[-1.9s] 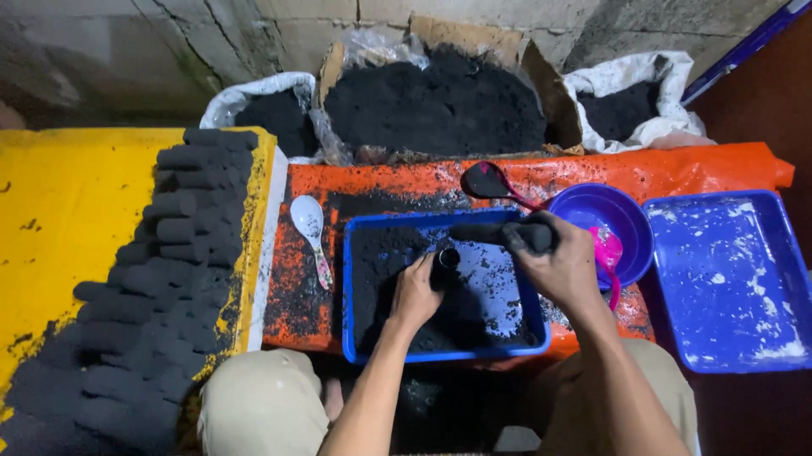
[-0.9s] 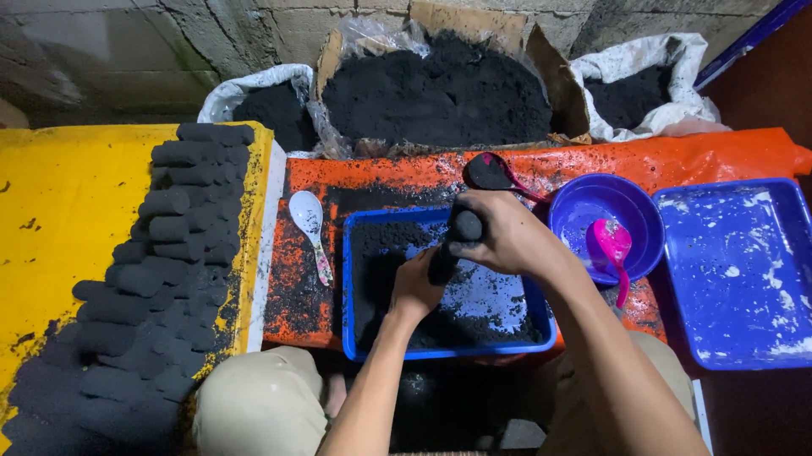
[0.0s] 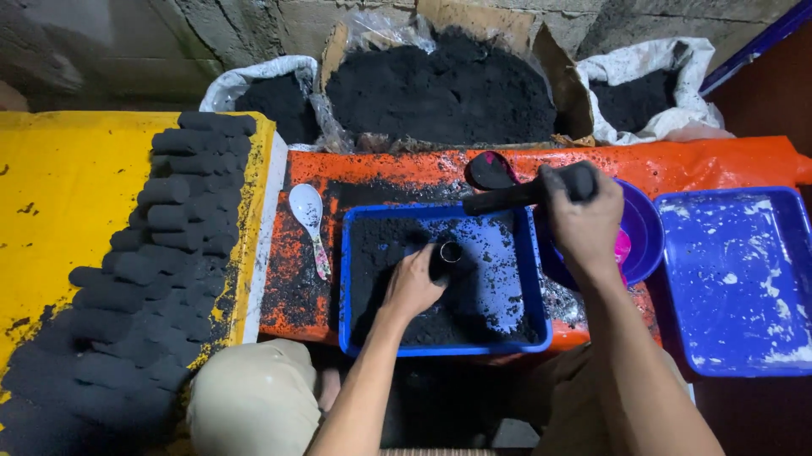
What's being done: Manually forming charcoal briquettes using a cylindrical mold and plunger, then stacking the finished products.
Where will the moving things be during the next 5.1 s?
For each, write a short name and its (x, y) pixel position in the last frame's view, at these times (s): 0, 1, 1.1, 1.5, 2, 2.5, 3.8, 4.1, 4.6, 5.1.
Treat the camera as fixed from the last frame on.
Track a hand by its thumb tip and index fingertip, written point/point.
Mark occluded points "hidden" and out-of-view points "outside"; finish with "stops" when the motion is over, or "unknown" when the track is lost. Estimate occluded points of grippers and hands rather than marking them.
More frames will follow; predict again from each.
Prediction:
black plunger rod: (527, 194) (533, 223) (609, 199) (510, 222) (483, 241) (464, 227) (449, 231) (453, 234) (476, 239) (508, 234)
metal cylindrical mold: (447, 260) (449, 259) (449, 259) (449, 259) (449, 263) (445, 259) (442, 266) (444, 269) (454, 272) (483, 256)
left hand: (444, 278)/(442, 248) (427, 281)/(432, 250) (422, 258)/(413, 260) (447, 291)/(428, 234) (449, 278)/(451, 244) (445, 270)/(449, 245) (440, 277)/(448, 264) (439, 273)/(448, 266) (460, 282)/(446, 238) (416, 275)/(416, 247)
right hand: (543, 173)/(548, 184) (569, 196)/(566, 201) (663, 176)/(655, 195) (511, 206)/(529, 212) (482, 252)/(487, 219) (462, 240)/(469, 216) (431, 224)/(444, 243) (432, 228)/(451, 246) (463, 229)/(468, 241) (491, 216)/(494, 227)

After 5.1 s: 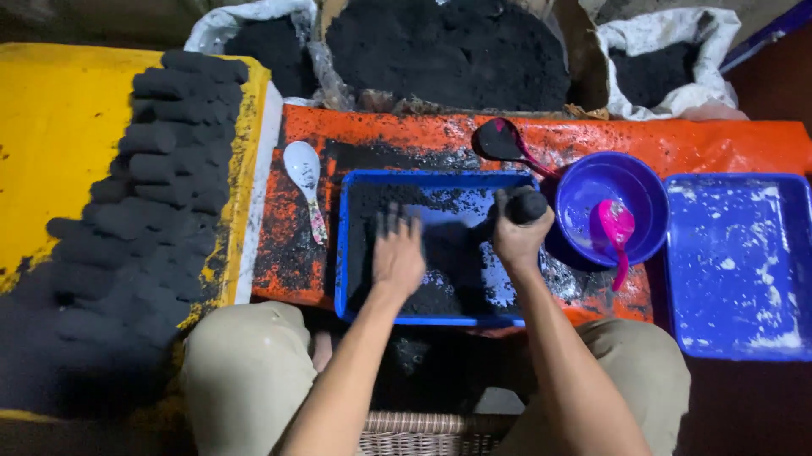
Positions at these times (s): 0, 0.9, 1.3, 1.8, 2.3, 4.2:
black plunger rod: (518, 209) (470, 232) (472, 227) (479, 227) (473, 225) (471, 232)
metal cylindrical mold: (490, 231) (452, 259) (455, 252) (456, 249) (454, 254) (453, 258)
left hand: (418, 247)/(419, 217) (477, 240)/(480, 231) (470, 247)/(464, 250) (476, 250)/(471, 250) (468, 257)/(471, 257) (472, 253)/(467, 263)
right hand: (502, 189)/(504, 201) (455, 238)/(454, 239) (456, 236)/(462, 243) (461, 225)/(475, 240) (448, 223)/(459, 236) (458, 227)/(464, 239)

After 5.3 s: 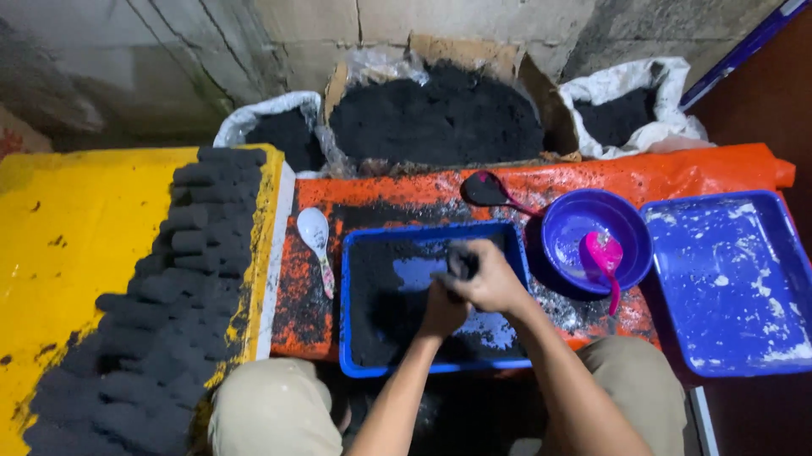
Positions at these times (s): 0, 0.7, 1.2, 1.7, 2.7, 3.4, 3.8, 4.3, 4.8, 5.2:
black plunger rod: (461, 265) (457, 264) (458, 259) (467, 244) (467, 263) (462, 253) (472, 263) (471, 263) (455, 267) (458, 274)
right hand: (436, 274)/(457, 276) (438, 273)/(455, 272) (437, 265)/(446, 265) (442, 245)/(455, 257) (457, 251)/(461, 275) (446, 253)/(459, 267) (460, 249)/(462, 272) (451, 254)/(454, 271) (437, 274)/(460, 279) (437, 275)/(449, 267)

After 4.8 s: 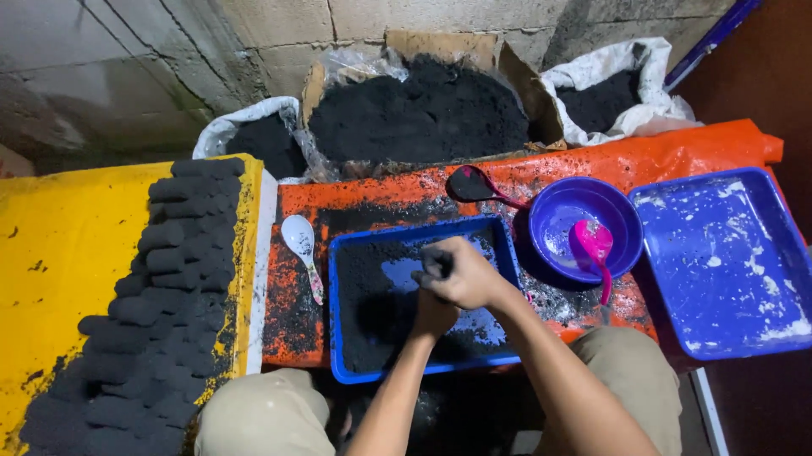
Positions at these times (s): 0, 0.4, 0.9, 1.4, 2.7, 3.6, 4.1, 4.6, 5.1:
right hand: (420, 274)/(444, 278) (420, 275)/(432, 266) (428, 260)/(432, 273) (424, 262)/(435, 274) (428, 277)/(446, 281) (437, 255)/(440, 264) (422, 260)/(426, 262) (421, 283)/(430, 284) (422, 283)/(434, 282)

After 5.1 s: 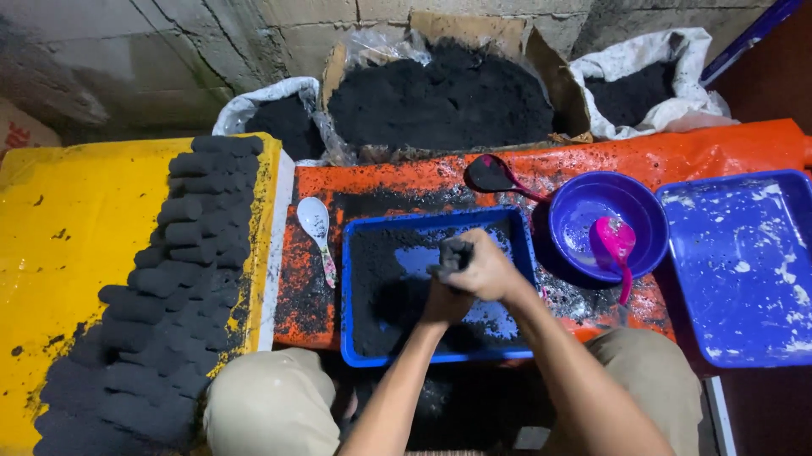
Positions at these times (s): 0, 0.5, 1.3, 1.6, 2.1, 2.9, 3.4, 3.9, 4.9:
right hand: (438, 269)/(450, 270) (440, 268)/(449, 268) (439, 271)/(457, 276) (445, 247)/(453, 262) (435, 246)/(445, 262) (437, 258)/(450, 265) (437, 265)/(452, 273) (441, 269)/(455, 273) (444, 274)/(459, 279)

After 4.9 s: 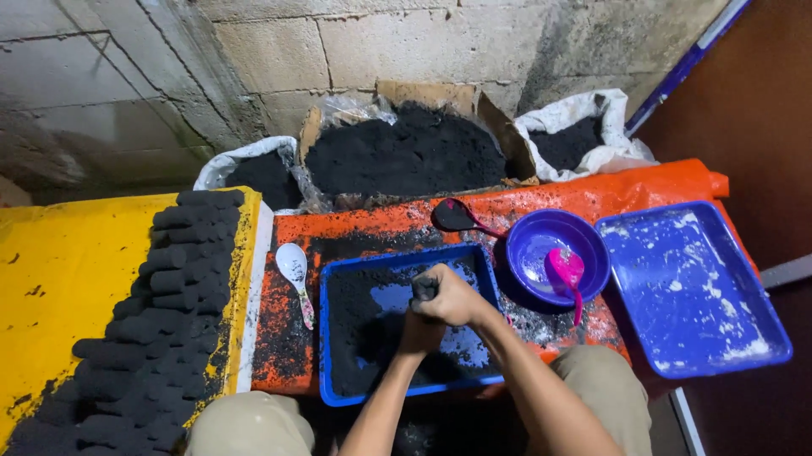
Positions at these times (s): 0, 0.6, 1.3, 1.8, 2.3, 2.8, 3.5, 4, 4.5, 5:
black plunger rod: (425, 290) (462, 283) (456, 297) (456, 301) (453, 305) (451, 302) (453, 304) (472, 288) (489, 278) (489, 276)
metal cylindrical mold: hidden (441, 302) (404, 296) (409, 298) (414, 300) (414, 300) (417, 302) (442, 289) (451, 277) (450, 275)
cylindrical charcoal briquette: hidden hidden hidden (364, 296) (364, 298) (367, 299) (371, 297) (383, 286) (397, 274) (399, 274)
left hand: (448, 315)/(447, 301) (441, 311)/(443, 293) (404, 287)/(410, 289) (414, 288)/(419, 295) (419, 289)/(423, 299) (421, 292)/(426, 300) (427, 296)/(432, 304) (409, 303)/(415, 266) (389, 297)/(398, 254) (381, 294)/(400, 258)
right hand: (414, 306)/(428, 309) (457, 296)/(456, 273) (468, 311)/(453, 288) (464, 312)/(451, 292) (456, 316)/(446, 294) (451, 323)/(443, 300) (448, 320)/(451, 310) (471, 304)/(463, 290) (485, 290)/(479, 279) (484, 288)/(479, 280)

